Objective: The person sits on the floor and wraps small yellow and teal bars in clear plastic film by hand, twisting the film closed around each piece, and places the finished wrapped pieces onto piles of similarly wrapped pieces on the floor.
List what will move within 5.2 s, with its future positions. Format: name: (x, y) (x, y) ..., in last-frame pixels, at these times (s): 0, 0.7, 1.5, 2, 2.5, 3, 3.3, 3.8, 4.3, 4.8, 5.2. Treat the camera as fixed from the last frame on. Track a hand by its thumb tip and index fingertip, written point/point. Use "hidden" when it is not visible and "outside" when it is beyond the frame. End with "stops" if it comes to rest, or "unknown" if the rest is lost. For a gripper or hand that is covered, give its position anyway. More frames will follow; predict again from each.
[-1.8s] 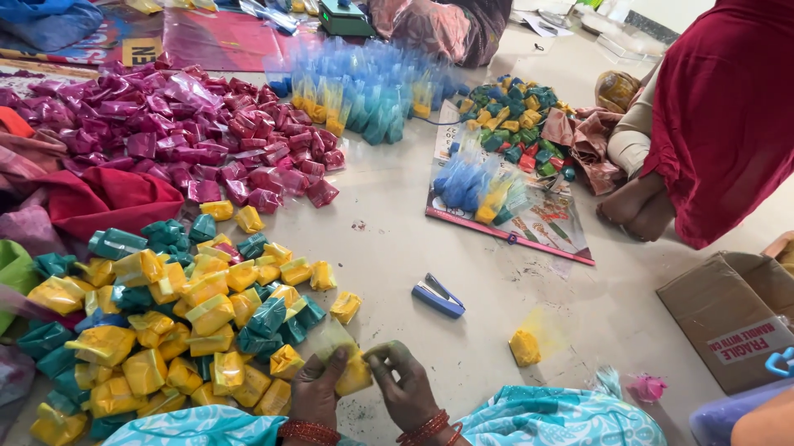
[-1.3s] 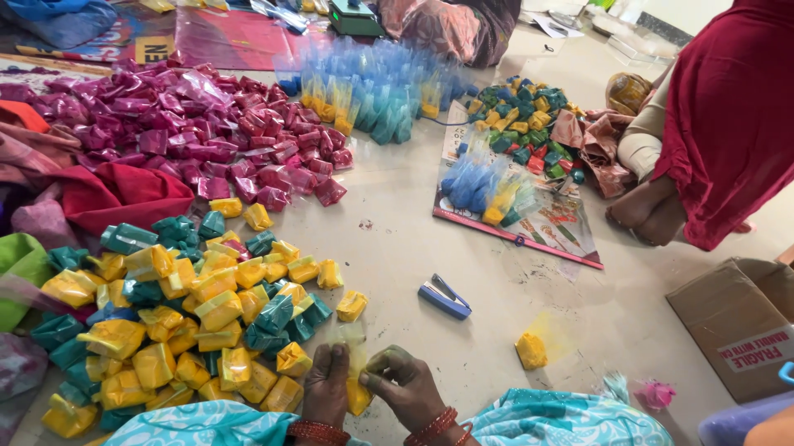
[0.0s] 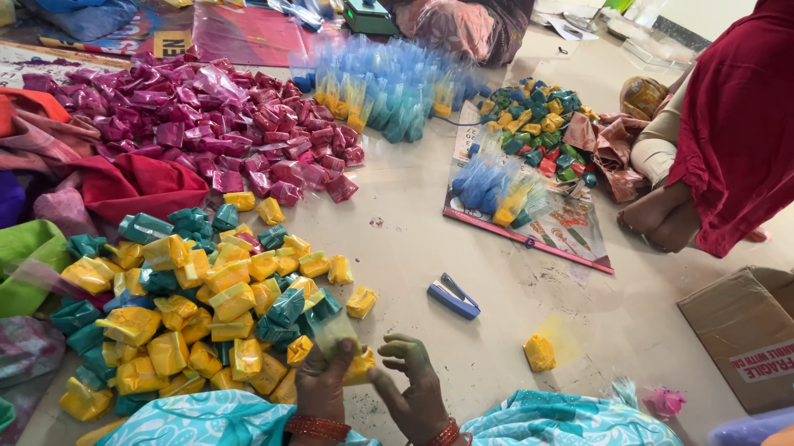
yellow packet in clear plastic: (354, 362) (364, 358) (364, 394) (385, 406) (407, 367) (410, 375) (408, 379) (419, 377) (421, 380) (419, 384) (411, 371)
left hand: (348, 344)/(350, 339) (364, 349)/(364, 345) (353, 342)/(363, 350) (392, 361)/(400, 358) (391, 360)/(394, 348) (400, 368)/(396, 363) (397, 362)/(405, 357) (408, 374)/(399, 365) (411, 370)/(405, 373) (408, 376)/(404, 355) (396, 362)/(396, 359)
right hand: (373, 369)/(384, 349) (381, 361)/(388, 342) (381, 382)/(374, 373) (403, 370)/(401, 364) (424, 339)/(422, 332) (419, 346)/(421, 336) (421, 348)/(422, 342) (416, 347)/(416, 341) (420, 341)/(421, 335) (416, 343)/(418, 338) (416, 349)/(421, 311)

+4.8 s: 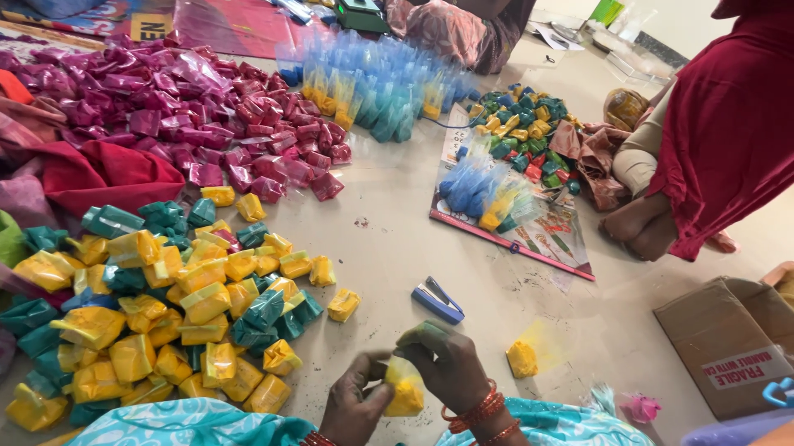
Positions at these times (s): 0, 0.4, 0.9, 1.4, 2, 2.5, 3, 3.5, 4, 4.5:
yellow packet in clear plastic: (403, 391) (395, 378) (371, 369) (374, 359) (371, 366) (371, 371) stops
left hand: (392, 383)/(389, 361) (380, 368)/(380, 365) (365, 364)/(358, 351) (372, 366)/(355, 356) (375, 369)/(357, 336) (370, 356)/(365, 348) (365, 350)/(364, 342) (372, 363)/(365, 356) (369, 370)/(355, 360) (368, 370)/(356, 361)
right hand: (403, 350)/(405, 345) (402, 356)/(408, 317) (385, 357)/(391, 351) (390, 357)/(391, 347) (379, 361)/(382, 339) (390, 346)/(385, 346) (388, 343)/(384, 347) (388, 341)/(385, 346) (380, 365)/(389, 359) (384, 367)/(386, 356)

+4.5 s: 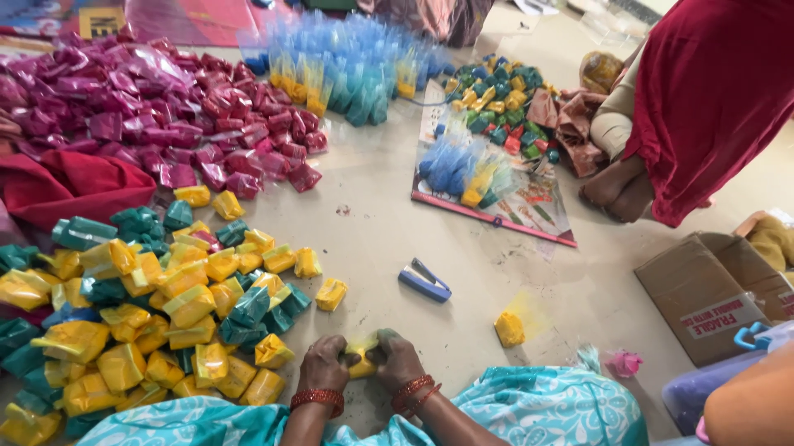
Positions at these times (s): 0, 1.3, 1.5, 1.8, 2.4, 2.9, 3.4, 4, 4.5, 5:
yellow packet in clear plastic: (361, 361) (354, 374) (362, 378) (365, 372) (359, 366) stops
left hand: (356, 357)/(343, 350) (355, 345)/(350, 342) (349, 339)/(352, 338) (345, 346)/(351, 341) (355, 345)/(347, 328) (345, 347)/(353, 341) (354, 347)/(347, 332) (350, 349)/(351, 335) (351, 349)/(351, 341) (340, 353)/(346, 340)
right hand: (371, 353)/(372, 343) (367, 342)/(369, 341) (369, 339)/(369, 335) (376, 343)/(368, 339) (367, 340)/(366, 326) (372, 343)/(369, 339) (369, 346)/(367, 334) (367, 343)/(360, 336) (367, 350)/(363, 343) (368, 352)/(369, 348)

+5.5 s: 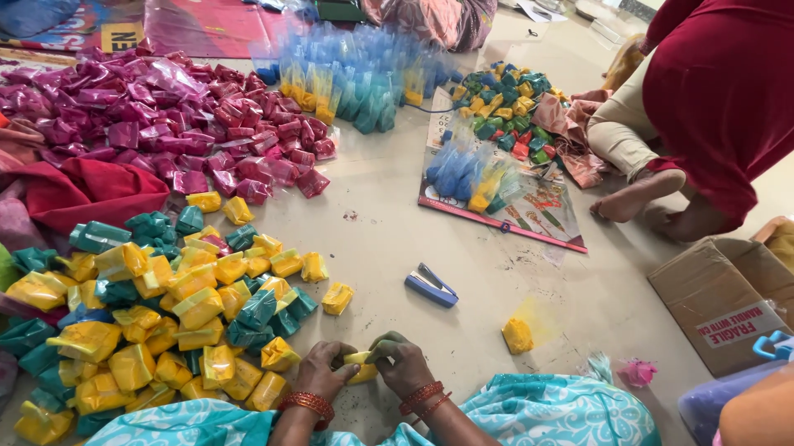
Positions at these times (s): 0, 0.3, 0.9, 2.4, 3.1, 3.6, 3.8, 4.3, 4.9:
yellow packet in clear plastic: (361, 367) (359, 368) (365, 369) (368, 372) (366, 376) (290, 299) (140, 271) (103, 295) (103, 295)
yellow packet in clear plastic: (517, 334) (517, 334) (517, 334) (517, 334) (517, 334) (517, 334) (515, 333) (510, 331) (367, 335)
blue stapler: (431, 286) (431, 286) (431, 286) (395, 316) (416, 351) (395, 322) (407, 291) stops
left hand: (357, 368)/(353, 352) (354, 364)/(355, 355) (357, 366)/(357, 356) (358, 370)/(360, 364) (358, 368)/(356, 360) (273, 324)/(272, 312) (227, 296)/(168, 263) outside/(361, 444) (347, 389)/(346, 384)
right hand: (377, 359)/(372, 357) (371, 363)/(370, 353) (374, 360)/(371, 355) (392, 331)/(392, 298) (376, 375)/(373, 357) (388, 335)/(392, 305) (462, 305)/(486, 308) (520, 324)/(534, 321) (401, 338)/(402, 330)

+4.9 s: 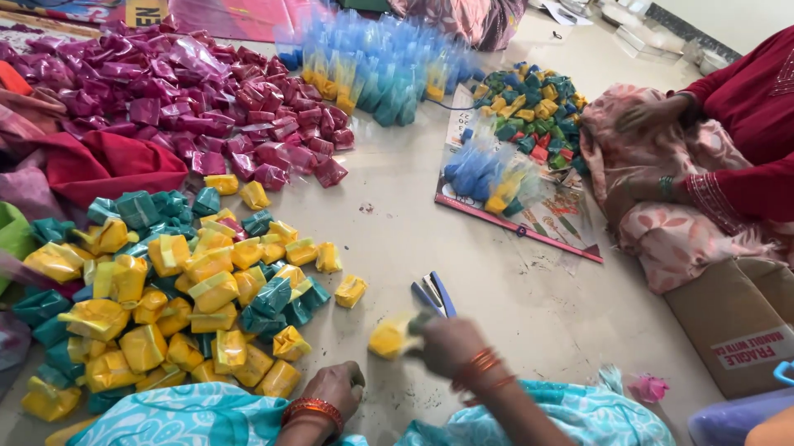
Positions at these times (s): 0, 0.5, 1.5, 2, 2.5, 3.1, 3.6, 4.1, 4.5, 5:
yellow packet in clear plastic: (391, 338) (406, 349) (369, 349) (379, 356) (401, 371) (390, 351) (420, 368) (412, 369) (414, 356) (396, 349)
left hand: (360, 389)/(358, 383) (352, 380)/(351, 359) (354, 329)/(371, 320) (368, 342)/(381, 329) (388, 337)/(412, 345) (391, 338)/(397, 323) (417, 361)/(412, 357) (414, 355)/(412, 345) (414, 355)/(408, 361) (381, 339)/(381, 338)
right hand: (419, 341)/(421, 333) (405, 349)/(414, 346) (407, 322)/(405, 313) (409, 328)/(413, 318) (413, 332)/(423, 317) (427, 325)/(436, 309) (425, 322)/(432, 309) (405, 327)/(419, 312) (410, 310)/(427, 303) (445, 297)/(439, 289)

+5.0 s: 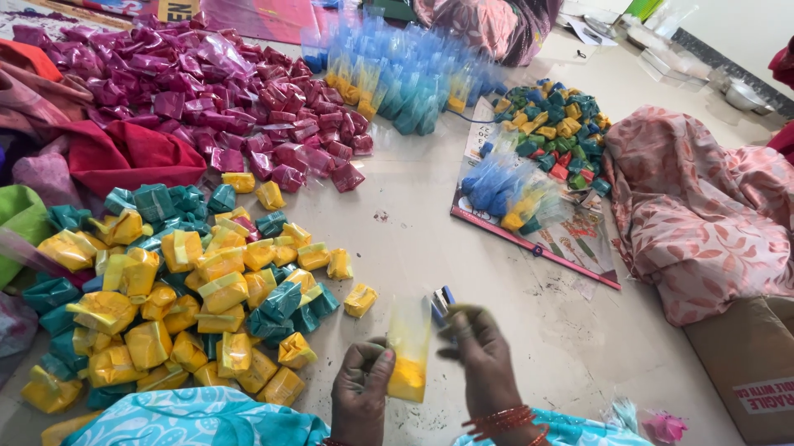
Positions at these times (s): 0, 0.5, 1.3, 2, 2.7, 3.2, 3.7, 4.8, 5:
yellow packet in clear plastic: (407, 372) (403, 379) (395, 383) (371, 382) (380, 389) (405, 331) (385, 338) (394, 346) (393, 351)
left hand: (388, 356)/(388, 355) (391, 354)/(394, 339) (390, 355)/(393, 338) (385, 362)/(379, 360) (389, 390)/(384, 381) (367, 378)/(349, 342) (385, 358)/(364, 311) (404, 361)/(392, 315) (402, 350)/(391, 336)
right hand: (459, 317)/(452, 308) (425, 344)/(427, 322) (408, 352)/(409, 341) (496, 302)/(490, 285) (401, 362)/(401, 357) (419, 332)/(420, 326) (410, 334)/(412, 331) (418, 330)/(412, 329) (420, 325)/(413, 323)

